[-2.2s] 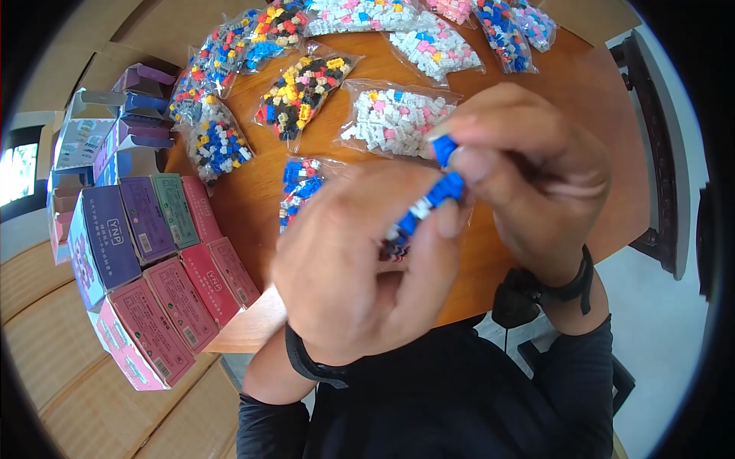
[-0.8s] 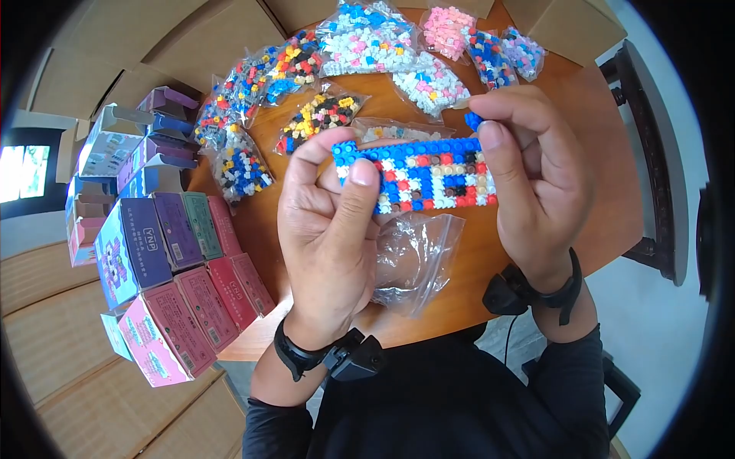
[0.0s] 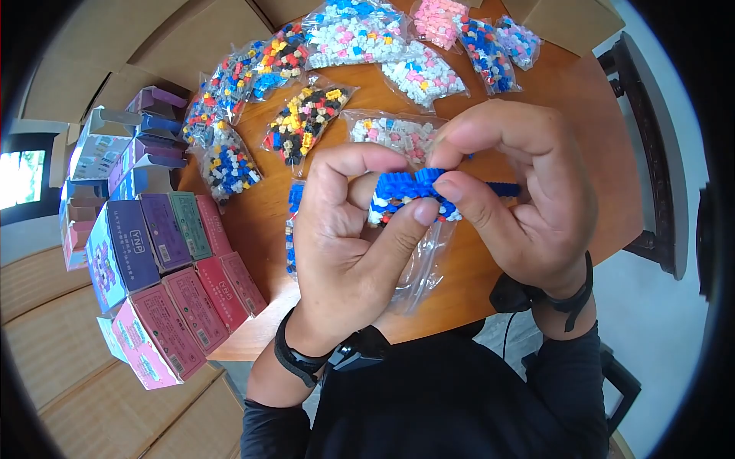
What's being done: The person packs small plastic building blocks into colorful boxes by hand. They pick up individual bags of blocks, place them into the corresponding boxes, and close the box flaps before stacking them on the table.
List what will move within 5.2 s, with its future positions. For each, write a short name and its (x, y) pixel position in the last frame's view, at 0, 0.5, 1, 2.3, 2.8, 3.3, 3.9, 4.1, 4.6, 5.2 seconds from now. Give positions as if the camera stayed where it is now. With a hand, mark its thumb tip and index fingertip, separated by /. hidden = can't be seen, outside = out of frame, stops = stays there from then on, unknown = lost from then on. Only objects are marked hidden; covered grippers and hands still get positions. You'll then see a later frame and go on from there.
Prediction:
multicolored building block panel: (427, 197) (432, 201) (402, 165) (405, 155) (397, 155) stops
short blue block strip: (431, 178) (428, 183) (449, 175) (423, 238) (419, 243) (413, 238) (409, 236) stops
left hand: (430, 208)/(386, 156) (436, 212)/(386, 159) (411, 196)/(412, 184) (432, 229)/(397, 245) (432, 235)/(385, 255) (428, 228)/(391, 262) (425, 221)/(392, 257) (429, 220)/(393, 250) (433, 221)/(392, 240) (431, 219)/(398, 239)
right hand: (440, 187)/(457, 137) (443, 187)/(446, 173) (466, 181)/(467, 131) (434, 249)/(470, 145) (435, 256)/(450, 149) (432, 248)/(441, 151) (430, 248)/(438, 168) (432, 247)/(442, 168) (423, 241)/(442, 179) (424, 237)/(447, 189)

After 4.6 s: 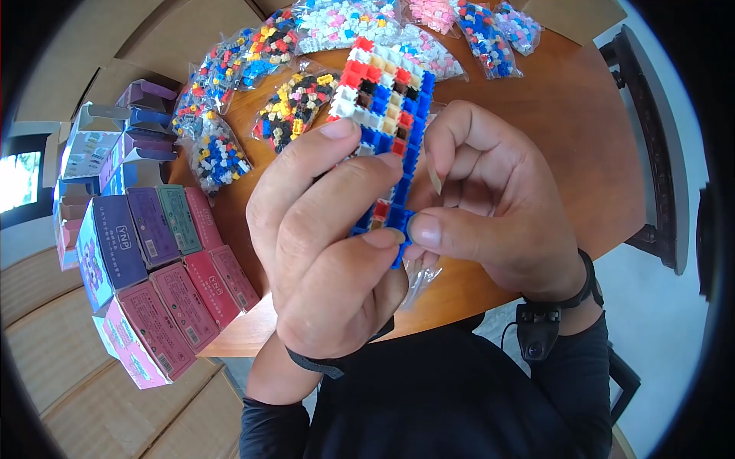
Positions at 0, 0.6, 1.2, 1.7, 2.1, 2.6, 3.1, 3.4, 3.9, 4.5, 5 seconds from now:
multicolored building block panel: (382, 138) (385, 139) (388, 141) (385, 143) (377, 141) (379, 144) (384, 142) (386, 143) (387, 146) (391, 151) (386, 146)
left hand: (431, 208)/(383, 229) (429, 207)/(389, 228) (447, 218)/(395, 233) (459, 242)/(395, 237) (455, 241)/(382, 242) (454, 249)/(389, 252) (444, 225)/(390, 256) (446, 227)/(403, 254) (448, 231)/(403, 241) (463, 251)/(394, 205) (409, 202)/(380, 198)
right hand: (420, 230)/(441, 162) (421, 226)/(446, 173) (417, 234)/(441, 181) (415, 235)/(439, 187) (412, 235)/(439, 182) (423, 238)/(443, 182) (422, 242)/(446, 181) (422, 240)/(445, 180) (417, 234)/(447, 188) (417, 225)/(437, 189) (426, 211)/(431, 168)

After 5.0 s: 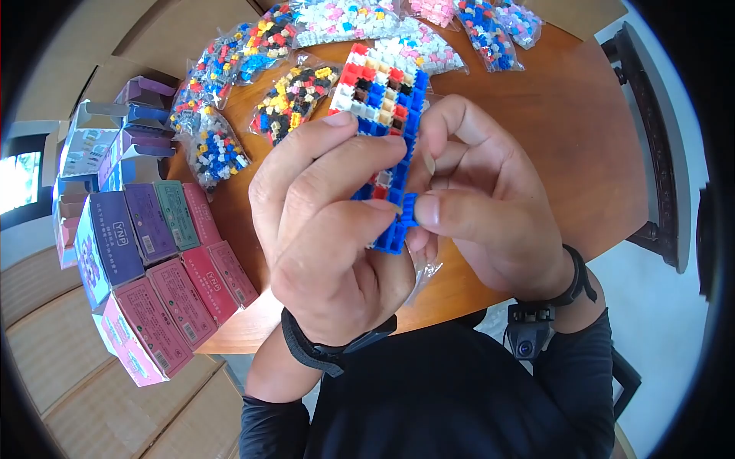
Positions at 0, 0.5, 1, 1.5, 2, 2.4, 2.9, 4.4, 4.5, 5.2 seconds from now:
multicolored building block panel: (381, 135) (382, 151) (419, 192) (427, 204) (419, 205) (425, 208) (420, 206) (434, 210) (440, 214) (426, 208)
short blue block strip: (410, 210) (461, 127) (480, 108) (452, 135) (427, 161) (427, 162) (434, 170) (457, 144) (456, 145) (429, 162)
left hand: (406, 194)/(374, 188) (382, 162)/(335, 127) (411, 174)/(389, 138) (417, 184)/(402, 140) (414, 182)/(397, 141) (423, 189)/(406, 151) (423, 193)/(404, 148) (427, 200)/(402, 149) (431, 205)/(408, 153) (424, 196)/(402, 149)
right hand: (424, 202)/(429, 158) (487, 135)/(450, 106) (504, 112)/(476, 89) (473, 140)/(459, 119) (448, 172)/(440, 141) (447, 184)/(459, 140) (446, 188)/(471, 144) (483, 147)/(473, 120) (480, 146)/(469, 120) (451, 173)/(442, 146)

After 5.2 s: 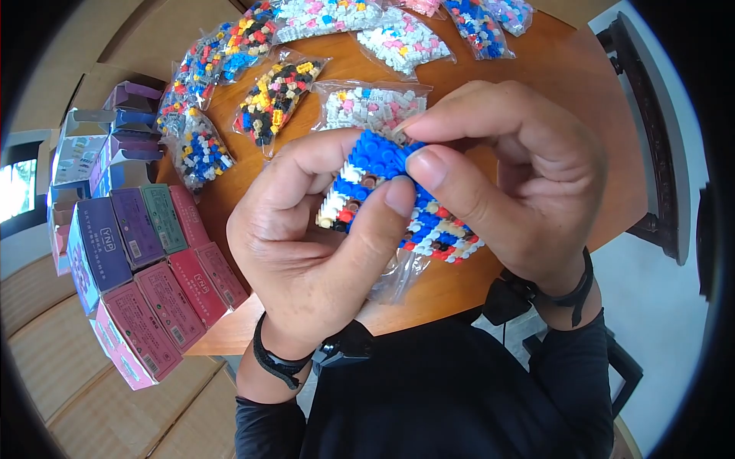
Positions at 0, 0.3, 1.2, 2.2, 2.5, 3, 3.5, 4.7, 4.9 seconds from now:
multicolored building block panel: (404, 204) (405, 203) (396, 199) (391, 201) (390, 202) (388, 196) (388, 197) (378, 198) (380, 198)
left hand: (402, 191)/(377, 142) (405, 192)/(376, 136) (403, 189)/(372, 137) (409, 188)/(377, 151) (410, 189)/(379, 152) (407, 190)/(374, 150) (408, 189)/(372, 151) (399, 188)/(370, 158) (402, 189)/(370, 158)
right hand: (433, 165)/(421, 136) (425, 162)/(427, 143) (425, 160)/(423, 149) (422, 170)/(423, 155) (424, 171)/(426, 155) (420, 167)/(424, 158) stops

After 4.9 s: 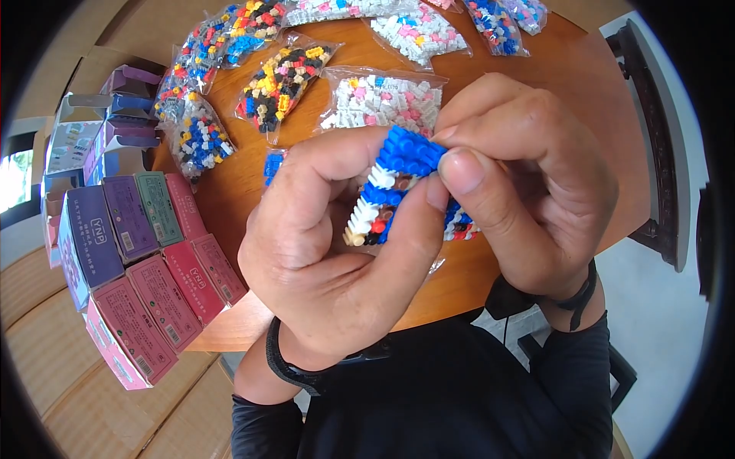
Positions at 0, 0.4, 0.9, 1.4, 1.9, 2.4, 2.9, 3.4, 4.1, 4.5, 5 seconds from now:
multicolored building block panel: (404, 190) (401, 193) (396, 191) (409, 165) (396, 162) (398, 169) (395, 137) (396, 191) (398, 208) (403, 155) (435, 147)
short blue block strip: (433, 155) (433, 158) (424, 154) (416, 126) (412, 131) (416, 135) hidden hidden hidden hidden hidden
left hand: (428, 181)/(395, 145) (428, 184)/(396, 148) (424, 179)/(396, 151) (390, 153)/(407, 117) (377, 155)/(384, 109) (386, 162)/(395, 119) (338, 142)/(362, 101) (411, 196)/(392, 146) (430, 227)/(408, 170) (408, 184)/(411, 156) (424, 168)/(402, 141)
right hand: (454, 160)/(450, 151) (452, 166)/(449, 160) (443, 169)/(445, 165) (438, 133)/(444, 113) (419, 139)/(413, 135) (428, 148)/(424, 154) (424, 152)/(423, 123) (436, 184)/(464, 129) (451, 203)/(477, 160) (481, 169)/(499, 140) (453, 173)/(457, 136)

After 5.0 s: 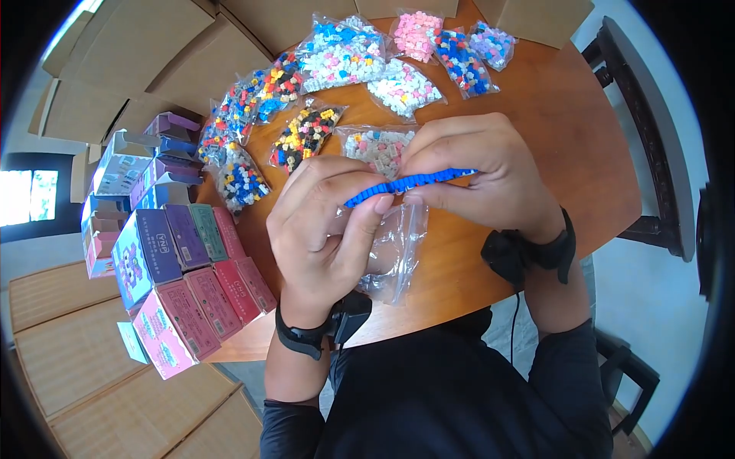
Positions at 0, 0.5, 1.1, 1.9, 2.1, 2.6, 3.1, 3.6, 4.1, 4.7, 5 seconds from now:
multicolored building block panel: (408, 184) (426, 165) (428, 179) (344, 134) (392, 152) (450, 150) (477, 230) stops
tiny blue block: hidden hidden hidden (437, 197) (437, 197) (437, 197) (437, 197) hidden hidden (346, 184) (348, 193)
small oblong blue block: hidden hidden hidden (456, 163) (456, 163) (456, 163) (456, 163) (452, 144) (448, 125) (379, 168) (381, 194)
left hand: (394, 198)/(378, 183) (393, 187)/(390, 192) (409, 211)/(398, 220) (336, 166)/(337, 167) (372, 177)/(372, 178) (391, 191)/(393, 185) (424, 210)/(424, 197) (440, 177)/(441, 170) (398, 165)/(392, 159) (355, 196)/(343, 168) (363, 208)/(345, 180)
right hand: (416, 199)/(414, 176) (422, 139)/(421, 105) (417, 142)/(413, 110) (445, 118)/(427, 107) (407, 152)/(397, 143) (461, 150)/(446, 111) (501, 199)/(495, 156) (463, 157)/(461, 147) (453, 129)/(433, 115) (384, 181)/(371, 158) (384, 201)/(369, 174)

